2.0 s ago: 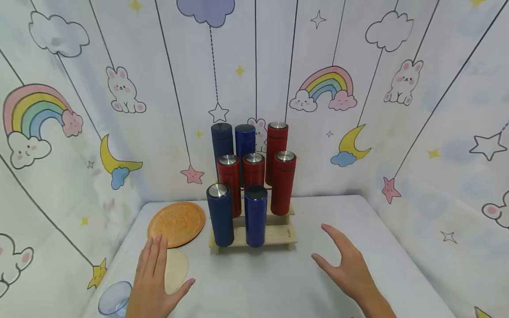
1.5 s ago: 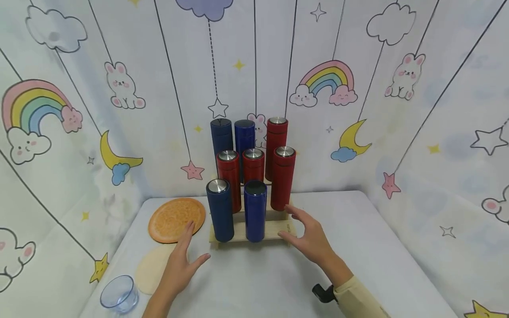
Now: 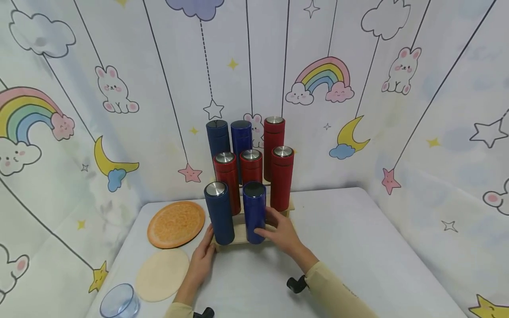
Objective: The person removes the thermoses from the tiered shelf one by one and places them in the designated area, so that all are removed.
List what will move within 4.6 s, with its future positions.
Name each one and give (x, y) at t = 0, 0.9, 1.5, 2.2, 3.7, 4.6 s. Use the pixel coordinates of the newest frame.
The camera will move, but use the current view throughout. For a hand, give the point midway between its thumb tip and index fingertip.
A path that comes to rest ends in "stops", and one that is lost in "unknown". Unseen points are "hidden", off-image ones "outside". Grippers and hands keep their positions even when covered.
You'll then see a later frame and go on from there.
glossy blue thermos with black lid: (254, 214) (255, 213) (254, 213) (254, 213) (315, 196) (323, 189)
right hand: (258, 218) (256, 217) (257, 218) (258, 217) (318, 202) (326, 193)

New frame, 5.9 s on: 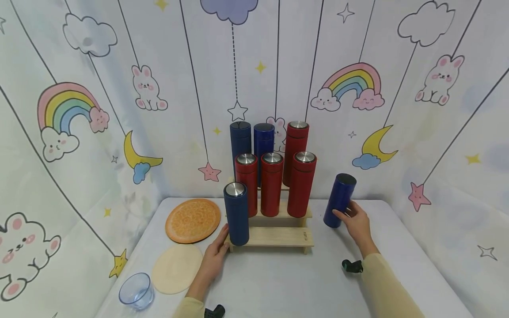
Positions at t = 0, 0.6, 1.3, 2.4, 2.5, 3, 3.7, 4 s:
right hand: (343, 204) (343, 205) (358, 204) (292, 215) (288, 216) (278, 218) (266, 222) (260, 222)

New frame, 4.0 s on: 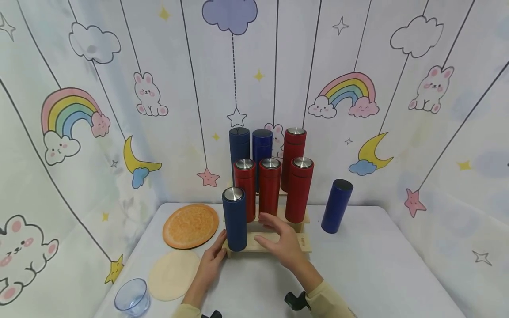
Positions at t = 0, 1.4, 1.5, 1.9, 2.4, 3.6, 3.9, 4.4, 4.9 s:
matte navy thermos with steel lid: (235, 219) (235, 218) (236, 218) (236, 220) (240, 222) (284, 221) (299, 219) (324, 216) (346, 214)
right hand: (258, 226) (239, 225) (239, 225) (240, 226) (245, 228) (287, 228) (303, 225) (329, 223) (350, 220)

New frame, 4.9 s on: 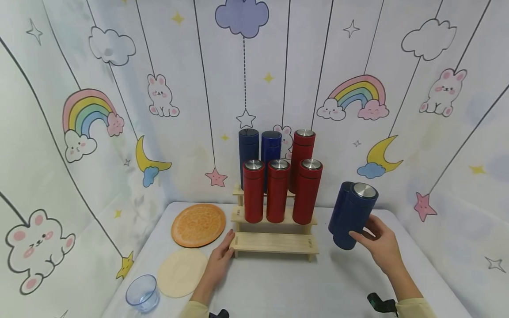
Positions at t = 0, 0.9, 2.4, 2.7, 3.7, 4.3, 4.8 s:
matte navy thermos with steel lid: (355, 216) (377, 209) (372, 211) (372, 211) (376, 205) stops
right hand: (358, 222) (380, 213) (376, 215) (377, 217) (382, 207) (341, 199) (320, 196)

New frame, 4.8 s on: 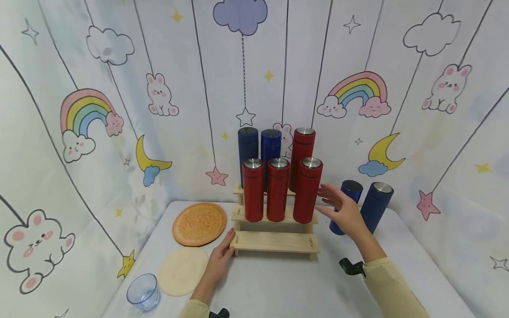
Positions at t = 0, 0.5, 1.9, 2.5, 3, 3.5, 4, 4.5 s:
red thermos with steel lid: (307, 190) (307, 191) (327, 196) (348, 201) (358, 214) (359, 226) stops
right hand: (321, 195) (313, 194) (330, 199) (351, 206) (362, 219) (363, 228) stops

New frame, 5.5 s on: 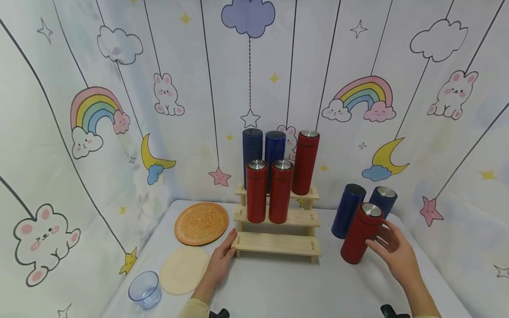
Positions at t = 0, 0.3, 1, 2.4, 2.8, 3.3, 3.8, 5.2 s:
red thermos with steel lid: (280, 192) (280, 192) (280, 192) (280, 192) (280, 192) (280, 192) (283, 194) (328, 214)
right hand: (377, 229) (386, 227) (364, 211) (292, 196) (284, 196) (282, 195) (285, 198) (332, 219)

